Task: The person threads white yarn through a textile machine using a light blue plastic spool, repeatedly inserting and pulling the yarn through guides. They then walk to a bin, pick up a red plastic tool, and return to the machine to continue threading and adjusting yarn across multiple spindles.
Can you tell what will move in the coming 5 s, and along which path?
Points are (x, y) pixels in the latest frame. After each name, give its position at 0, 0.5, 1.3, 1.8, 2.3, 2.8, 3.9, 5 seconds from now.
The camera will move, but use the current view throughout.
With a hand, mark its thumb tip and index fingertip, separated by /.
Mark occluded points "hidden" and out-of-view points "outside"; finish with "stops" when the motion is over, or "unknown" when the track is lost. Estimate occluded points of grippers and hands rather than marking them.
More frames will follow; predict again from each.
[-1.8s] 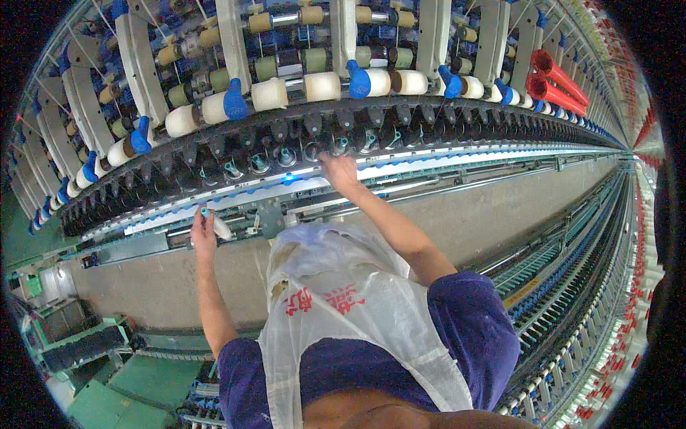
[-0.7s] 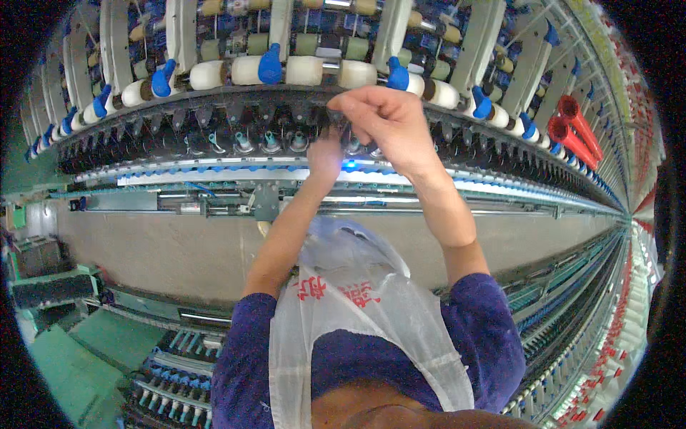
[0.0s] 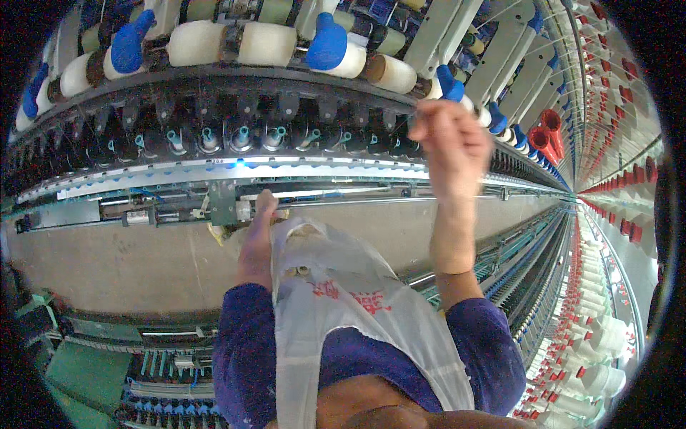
left hand: (277, 196)/(271, 197) (353, 120)/(351, 104) (295, 194)/(296, 189) (309, 215)/(305, 209) (348, 131)/(342, 119) (413, 193)/(419, 193) (270, 192)/(265, 197) (275, 142)/(264, 124)
right hand: (438, 119)/(420, 112) (404, 54)/(413, 42) (347, 236)/(349, 228) (283, 165)/(287, 162) (309, 196)/(314, 184) (467, 35)/(497, 12) (335, 254)/(334, 244) (329, 205)/(328, 193)

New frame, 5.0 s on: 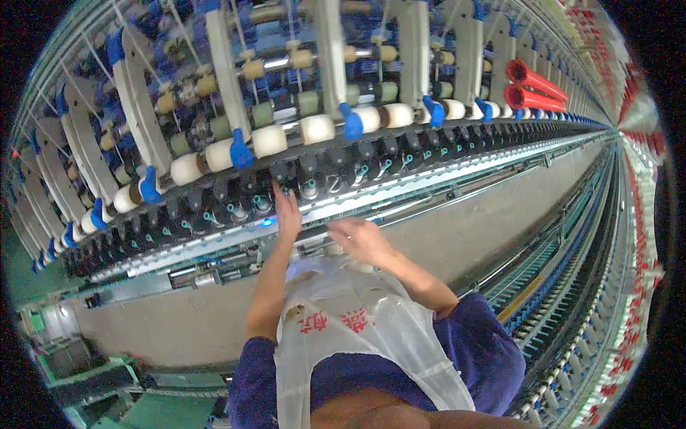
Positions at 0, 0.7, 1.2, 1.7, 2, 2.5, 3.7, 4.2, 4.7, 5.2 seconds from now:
light blue spool of white yarn: hidden (318, 279) (290, 235) (301, 230) (306, 224) (287, 202) (215, 251) (224, 233) (235, 211) (235, 211)
left hand: (291, 197)/(279, 186) (296, 233)/(323, 229) (286, 250)/(288, 215) (286, 231)/(308, 216) (319, 241)/(296, 212) (300, 233)/(268, 207) (213, 252)/(207, 246) (291, 197)/(284, 184) (295, 223)/(299, 228) (275, 229)/(267, 228)
right hand: (335, 237)/(333, 227) (337, 79)/(328, 70) (362, 92)/(348, 82) (341, 178)/(332, 171) (312, 209)/(300, 206) (294, 212)/(299, 212) (293, 200)/(292, 194) (268, 165)/(272, 179) (278, 164)/(274, 179) (292, 213)/(295, 218)

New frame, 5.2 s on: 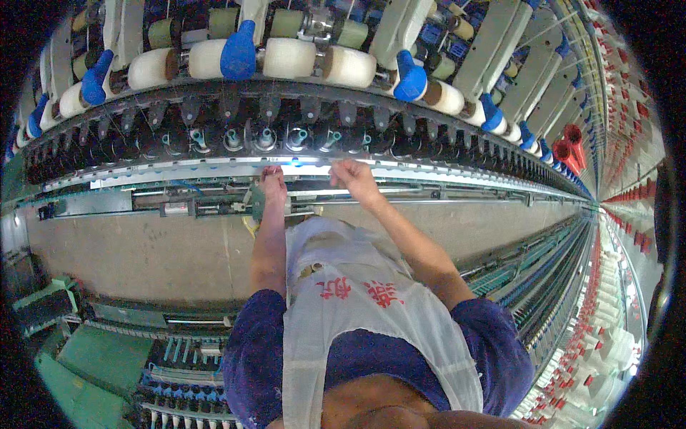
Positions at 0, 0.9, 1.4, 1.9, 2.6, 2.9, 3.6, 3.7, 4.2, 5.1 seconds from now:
light blue spool of white yarn: hidden hidden hidden (337, 155) (276, 204) (182, 230) (261, 173) (296, 149) (287, 160) (413, 152)
left hand: (276, 170)/(268, 167) (310, 147)/(304, 134) (349, 107)/(336, 128) (359, 211)/(314, 115) (264, 214)/(264, 181) (178, 214)/(175, 188) (248, 178)/(250, 162) (288, 154)/(290, 135) (287, 167)/(283, 153) (280, 173)/(283, 179)
right hand: (331, 162)/(329, 168) (387, 163)/(392, 157) (364, 199)/(381, 166) (389, 177)/(373, 168) (405, 124)/(396, 127) (329, 178)/(324, 168) (302, 130)/(306, 128) (302, 114)/(306, 128) (315, 117)/(301, 127) (338, 116)/(321, 117)

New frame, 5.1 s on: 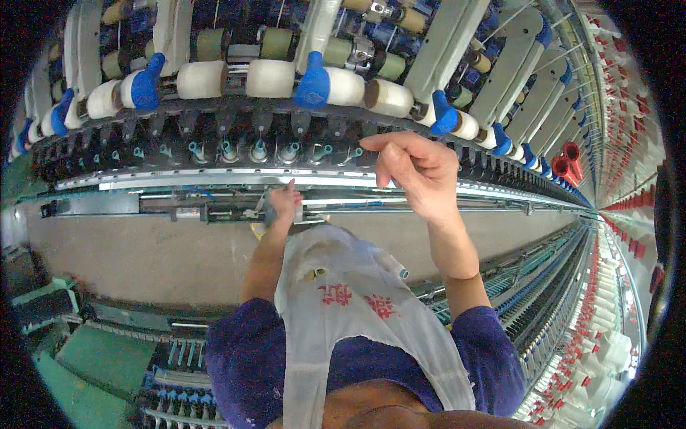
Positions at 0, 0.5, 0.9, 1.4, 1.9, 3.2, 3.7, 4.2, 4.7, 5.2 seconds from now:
light blue spool of white yarn: (258, 151) (258, 151) (258, 151) (326, 152) (441, 212) (395, 197) (262, 229) (300, 189) (383, 155) hidden
left hand: (295, 183)/(297, 189) (325, 196)/(327, 190) (358, 122)/(361, 122) (349, 152)/(344, 138) (422, 223)/(435, 187) (398, 220)/(392, 199) (268, 203)/(274, 202) (314, 193)/(310, 182) (394, 159)/(387, 155) (337, 181)/(336, 186)
right hand: (382, 146)/(364, 144) (327, 179)/(330, 188) (399, 64)/(410, 54) (413, 240)/(419, 224) (480, 200)/(472, 207) (486, 175)/(482, 176) (379, 180)/(380, 167) (386, 167)/(387, 156) (464, 149)/(440, 151) (495, 152)/(471, 153)

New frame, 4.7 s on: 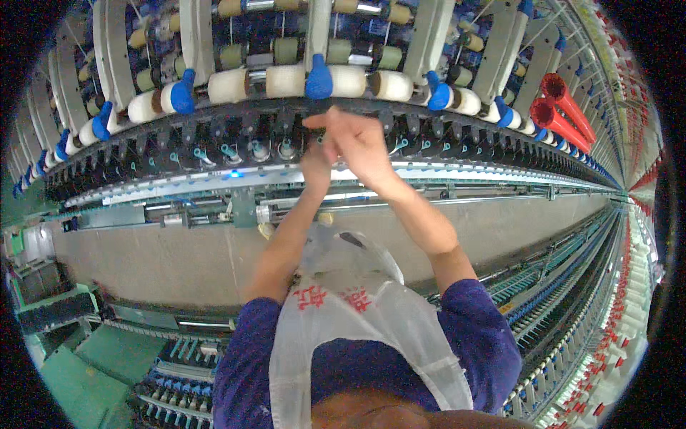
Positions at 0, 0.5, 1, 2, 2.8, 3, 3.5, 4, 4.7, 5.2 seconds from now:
pair of red plastic tubes: (562, 113) (562, 113) (562, 113) (562, 113) (301, 270) (126, 259) (77, 315) (52, 325) (36, 285) (28, 278)
left hand: (327, 146)/(319, 142) (305, 178)/(305, 183) (344, 169)/(346, 167) (356, 194)/(354, 188) (374, 241)/(357, 168) (213, 272)/(169, 240) (74, 328)/(70, 307) (56, 331)/(52, 320) (35, 289)/(36, 282) (27, 280)/(28, 274)
right hand: (332, 110)/(313, 122) (371, 100)/(348, 112) (352, 151)/(356, 142) (531, 143)/(550, 125) (324, 317)/(245, 210) (123, 320)/(81, 255) (87, 292)/(71, 271) (45, 307)/(39, 299) (50, 243)/(52, 242) (34, 244)/(36, 244)

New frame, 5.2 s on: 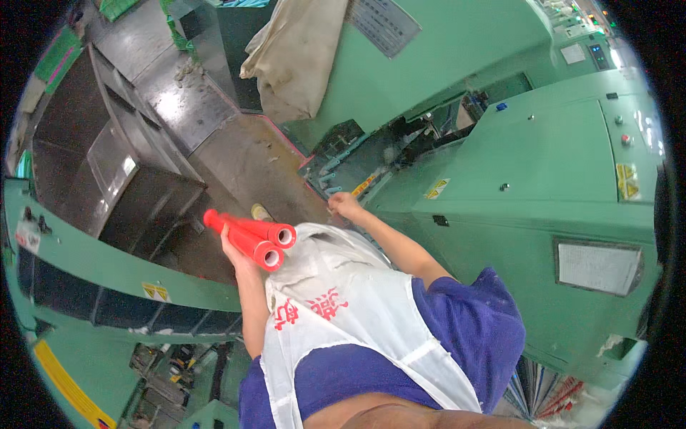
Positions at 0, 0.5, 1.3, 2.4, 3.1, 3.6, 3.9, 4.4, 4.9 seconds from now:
pair of red plastic tubes: (251, 238) (208, 120) (120, 27) outside hidden hidden hidden hidden hidden
left hand: (224, 226)/(238, 216) (195, 104)/(213, 110) (120, 31)/(133, 27) (97, 48)/(100, 48) (89, 25)/(91, 25) outside outside outside outside
right hand: (328, 203)/(328, 206) (239, 111)/(239, 108) (121, 21)/(114, 12) unknown

